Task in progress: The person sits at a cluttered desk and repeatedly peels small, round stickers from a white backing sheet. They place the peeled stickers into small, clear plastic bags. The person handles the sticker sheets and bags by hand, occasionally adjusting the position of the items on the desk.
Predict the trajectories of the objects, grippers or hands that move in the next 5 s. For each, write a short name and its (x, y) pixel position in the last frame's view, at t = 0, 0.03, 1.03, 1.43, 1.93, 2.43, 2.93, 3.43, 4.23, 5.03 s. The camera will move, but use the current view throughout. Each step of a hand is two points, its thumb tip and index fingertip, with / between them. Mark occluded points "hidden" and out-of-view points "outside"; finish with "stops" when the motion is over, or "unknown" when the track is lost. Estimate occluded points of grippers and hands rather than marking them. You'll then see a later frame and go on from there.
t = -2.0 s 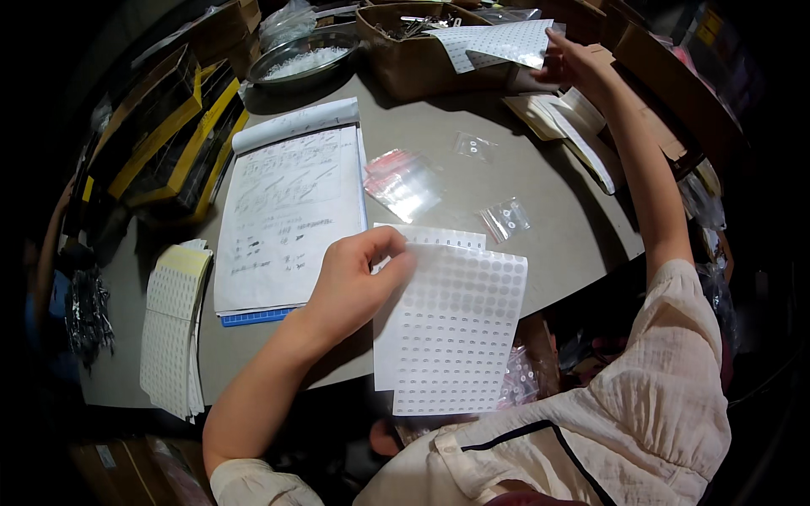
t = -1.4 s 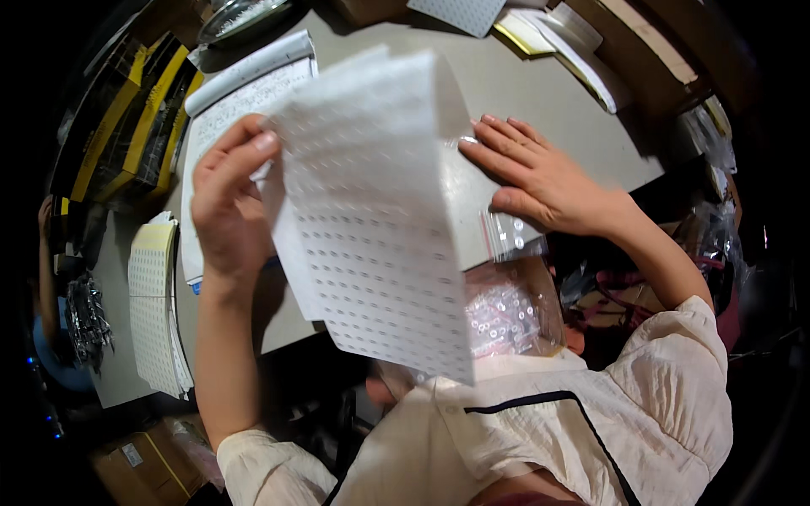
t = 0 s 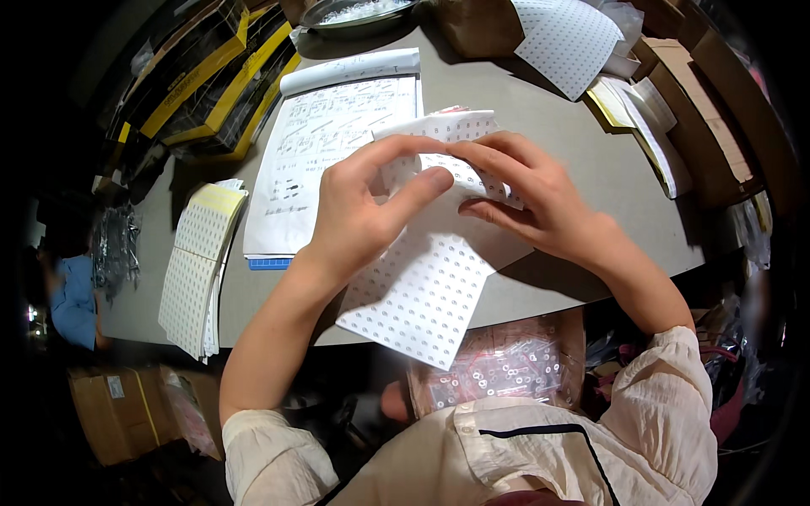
white round-sticker sheets, partly peeled: (428, 253) (430, 259) (457, 259) (461, 259) (463, 260) (462, 257) (457, 260) (446, 249) (450, 264) (458, 254)
left hand: (441, 180)/(438, 158) (441, 180)/(438, 159) (434, 182)/(440, 173) (434, 182)/(440, 174) (436, 178)/(444, 179) (442, 192)/(452, 188) (444, 192)/(453, 191) (434, 184)/(441, 155) (442, 189)/(438, 188) (430, 173)/(434, 176)
right hand: (469, 205)/(456, 154) (470, 206)/(458, 154) (467, 209)/(473, 127) (466, 206)/(468, 127) (468, 204)/(483, 119) (469, 205)/(475, 128) (471, 204)/(466, 130) (479, 192)/(482, 154) (474, 209)/(486, 199) (484, 195)/(487, 188)

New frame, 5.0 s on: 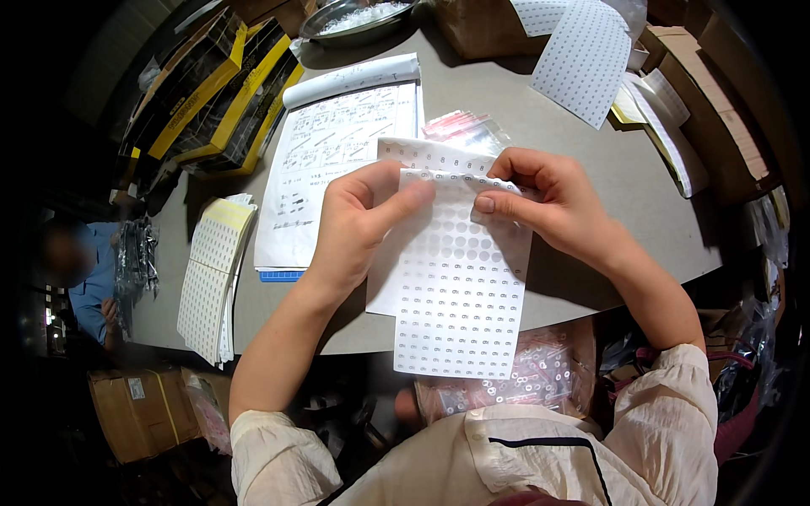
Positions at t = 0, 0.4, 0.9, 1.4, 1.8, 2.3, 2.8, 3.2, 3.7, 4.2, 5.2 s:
white round-sticker sheets, partly peeled: (458, 266) (453, 266) (443, 263) (436, 264) (437, 294) (445, 290) (445, 288) (443, 290) (443, 292) (444, 290) (439, 286)
pile of small clear zip bags: (466, 134) (466, 134) (466, 134) (466, 134) (466, 134) (476, 150) (473, 144) stops
small clear zip bag with stickers: hidden hidden hidden hidden hidden (547, 161) (556, 170) (556, 170) (565, 170) (556, 154) (568, 164)
left hand: (426, 185)/(432, 187) (423, 184)/(429, 178) (428, 186)/(428, 177) (424, 182)/(424, 174) (444, 218)/(443, 213) (454, 213)/(454, 203) (448, 215)/(447, 201) (448, 208)/(444, 210) (450, 209)/(444, 213) (450, 207)/(447, 210) (445, 209)/(437, 213)
right hand: (483, 205)/(489, 197) (486, 197)/(491, 197) (487, 188)/(493, 189) (487, 192)/(494, 197) (508, 140)/(490, 110) (531, 205)/(531, 154) (531, 226)/(528, 207) (569, 167)/(571, 173) (578, 169)/(587, 165) (547, 147)/(555, 137) (527, 213)/(523, 199)

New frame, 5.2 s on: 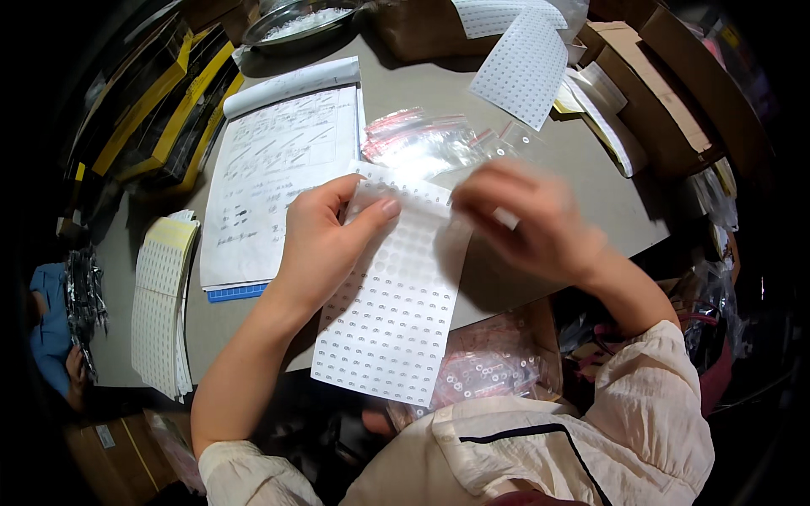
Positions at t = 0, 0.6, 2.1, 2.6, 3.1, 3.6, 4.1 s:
white round-sticker sheets, partly peeled: (392, 286) (395, 291) (393, 293) (394, 292) (398, 292) (409, 286) (406, 291)
right hand: (474, 203)/(470, 189) (489, 127)/(509, 120) (434, 204)/(436, 186) (476, 125)/(481, 130) (474, 148)/(490, 140) (464, 135)/(465, 124) (470, 142)/(479, 144)

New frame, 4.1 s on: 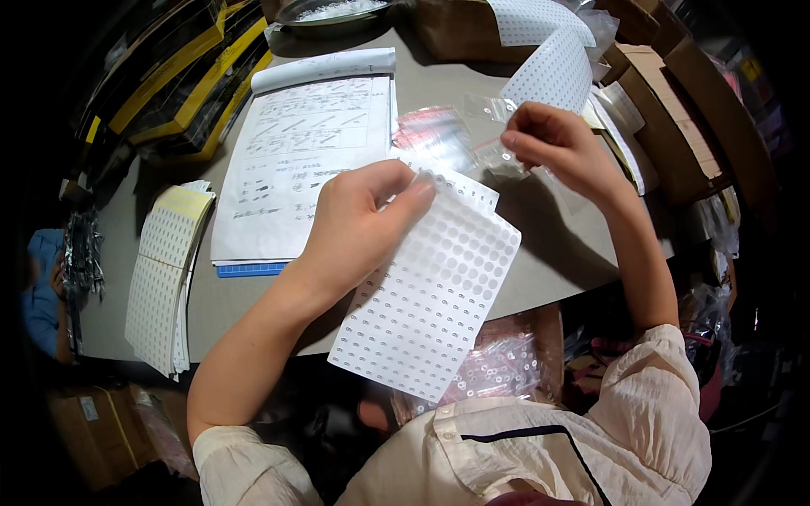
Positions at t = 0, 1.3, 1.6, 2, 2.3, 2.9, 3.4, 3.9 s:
right hand: (501, 145)/(508, 148) (479, 130)/(498, 131) (467, 122)/(468, 116) (486, 131)/(503, 122) (467, 166)/(469, 158) (472, 156)/(466, 141) (453, 206)/(446, 188) (457, 120)/(464, 125)

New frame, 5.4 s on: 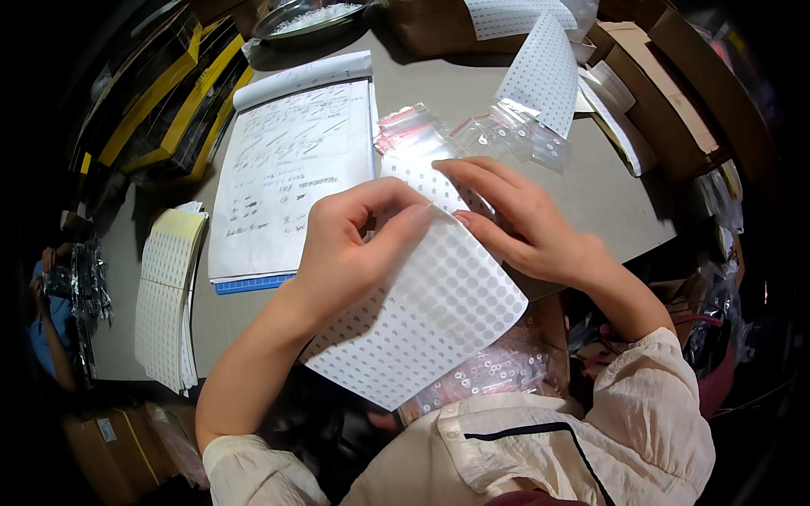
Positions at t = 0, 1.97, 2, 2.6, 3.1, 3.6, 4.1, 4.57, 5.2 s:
white round-sticker sheets, partly peeled: (418, 297) (409, 312) (409, 312) (411, 316) (411, 319) (417, 324) (415, 324) (416, 315) (418, 308)
small clear zip bag with stickers: hidden hidden hidden (532, 229) (559, 162) (514, 219) (508, 222) (521, 256) (521, 256)
left hand: (421, 219)/(423, 223) (414, 224)/(412, 223) (413, 224)/(412, 223) (415, 223)/(413, 226) (422, 225)/(418, 231) (428, 235)/(424, 239) (425, 235)/(421, 238) (417, 223)/(415, 224) (411, 212)/(410, 215)
right hand: (459, 223)/(447, 172) (525, 186)/(525, 177) (535, 167)/(536, 164) (523, 211)/(524, 214) (557, 138)/(552, 144) (533, 254)/(531, 257) (529, 240)/(530, 238) (542, 259)/(553, 239) (537, 223)/(550, 204)

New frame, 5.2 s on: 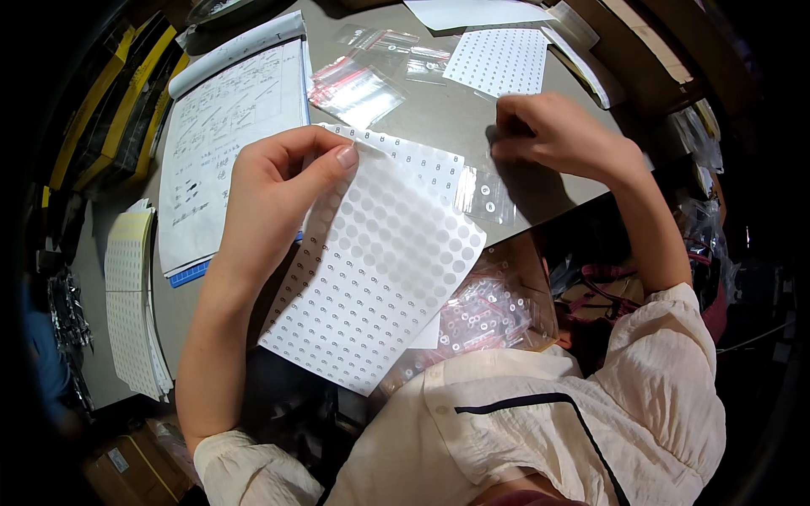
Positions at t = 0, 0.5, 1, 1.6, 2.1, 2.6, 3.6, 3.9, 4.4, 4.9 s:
white round-sticker sheets, partly peeled: (373, 263) (372, 262) (372, 253) (373, 257) (372, 259) (363, 249) (361, 257) (363, 252) (369, 247) (366, 256)
small clear zip bag with stickers: (485, 195) (501, 220) (505, 217) (507, 257) hidden hidden hidden hidden hidden hidden
small clear zip bag with stickers: (499, 137) (501, 114) (495, 109) (506, 195) hidden hidden hidden hidden hidden hidden
small clear zip bag with stickers: (428, 65) (428, 65) (428, 65) (428, 65) (428, 65) (428, 65) (448, 76) (462, 139) hidden hidden
left hand: (350, 158)/(352, 163) (354, 159)/(355, 163) (344, 147)/(348, 151) (347, 145)/(349, 151) (349, 154)/(354, 158) (337, 140)/(341, 149) (350, 150)/(350, 158) (345, 144)/(347, 151) (343, 145)/(348, 145) (354, 161)/(356, 158)
right hand: (498, 159)/(511, 138) (503, 170)/(512, 148) (498, 108)/(480, 83) (506, 208)/(500, 165) (465, 171)/(467, 147) (466, 127)/(454, 106) (454, 94)/(464, 75) (469, 167)/(456, 110) (480, 135)/(478, 120) (458, 85)/(424, 70)

